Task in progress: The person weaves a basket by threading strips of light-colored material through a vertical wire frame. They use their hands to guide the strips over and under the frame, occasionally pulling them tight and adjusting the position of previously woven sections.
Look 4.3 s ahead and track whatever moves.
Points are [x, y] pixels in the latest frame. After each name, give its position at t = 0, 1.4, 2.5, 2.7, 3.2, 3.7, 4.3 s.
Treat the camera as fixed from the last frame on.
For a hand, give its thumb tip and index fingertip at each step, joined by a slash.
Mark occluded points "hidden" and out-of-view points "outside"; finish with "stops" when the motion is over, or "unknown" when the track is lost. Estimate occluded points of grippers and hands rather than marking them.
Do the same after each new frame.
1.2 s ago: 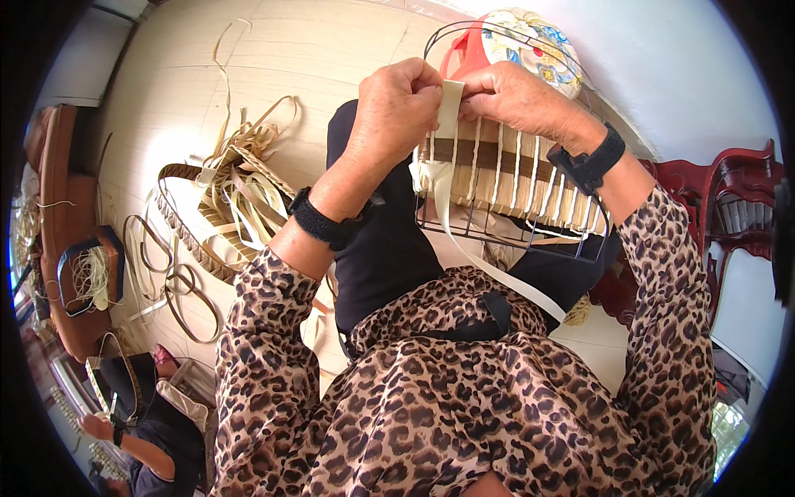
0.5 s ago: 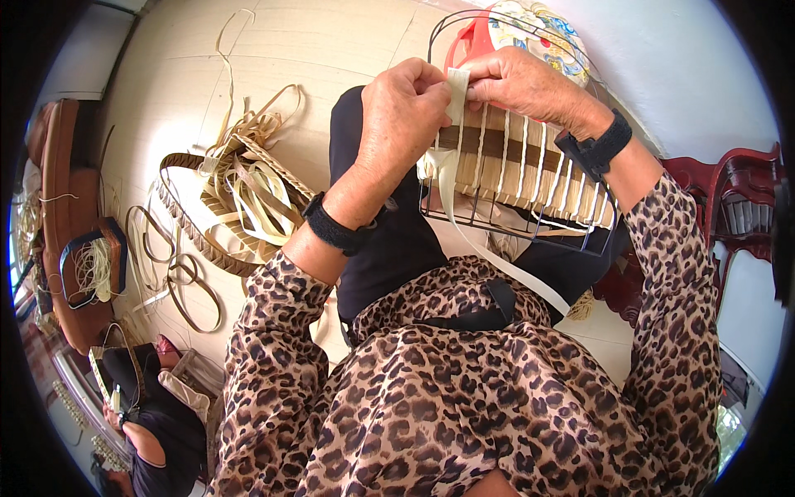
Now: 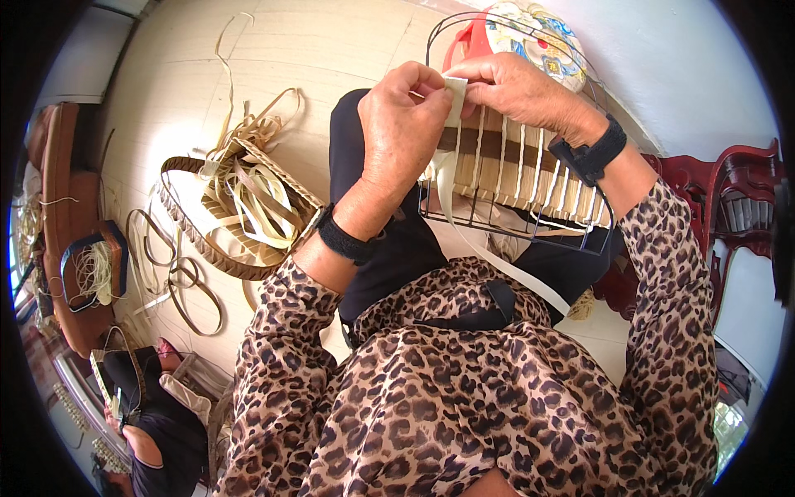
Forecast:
long cream weaving strip: [448, 139] [448, 90] [312, 81] [374, 56] [476, 60] [464, 58] [479, 57]
left hand: [452, 81]/[446, 80] [443, 5]/[455, 17] [438, 66]/[463, 49] [436, 105]/[465, 93] [473, 65]/[474, 55] [454, 112]/[457, 87] [475, 79]/[467, 78]
right hand: [467, 84]/[445, 81] [461, 71]/[468, 73] [631, 4]/[623, 10] [634, 63]/[638, 63] [464, 99]/[472, 92] [454, 82]/[460, 76] [497, 71]/[507, 67]

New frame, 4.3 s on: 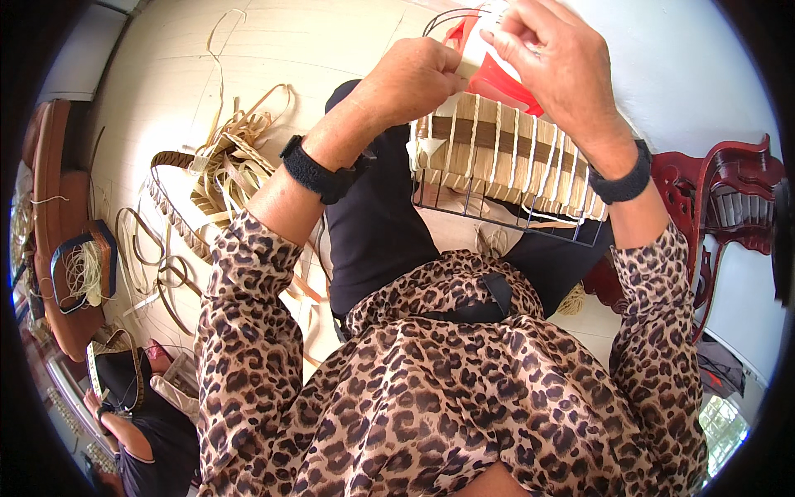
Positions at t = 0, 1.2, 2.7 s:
long cream weaving strip: [475, 50] [508, 51] [523, 82]
left hand: [470, 72]/[462, 70] [498, 57]/[493, 49] [490, 66]/[486, 73]
right hand: [493, 63]/[504, 59] [523, 75]/[532, 72] [558, 88]/[555, 99]

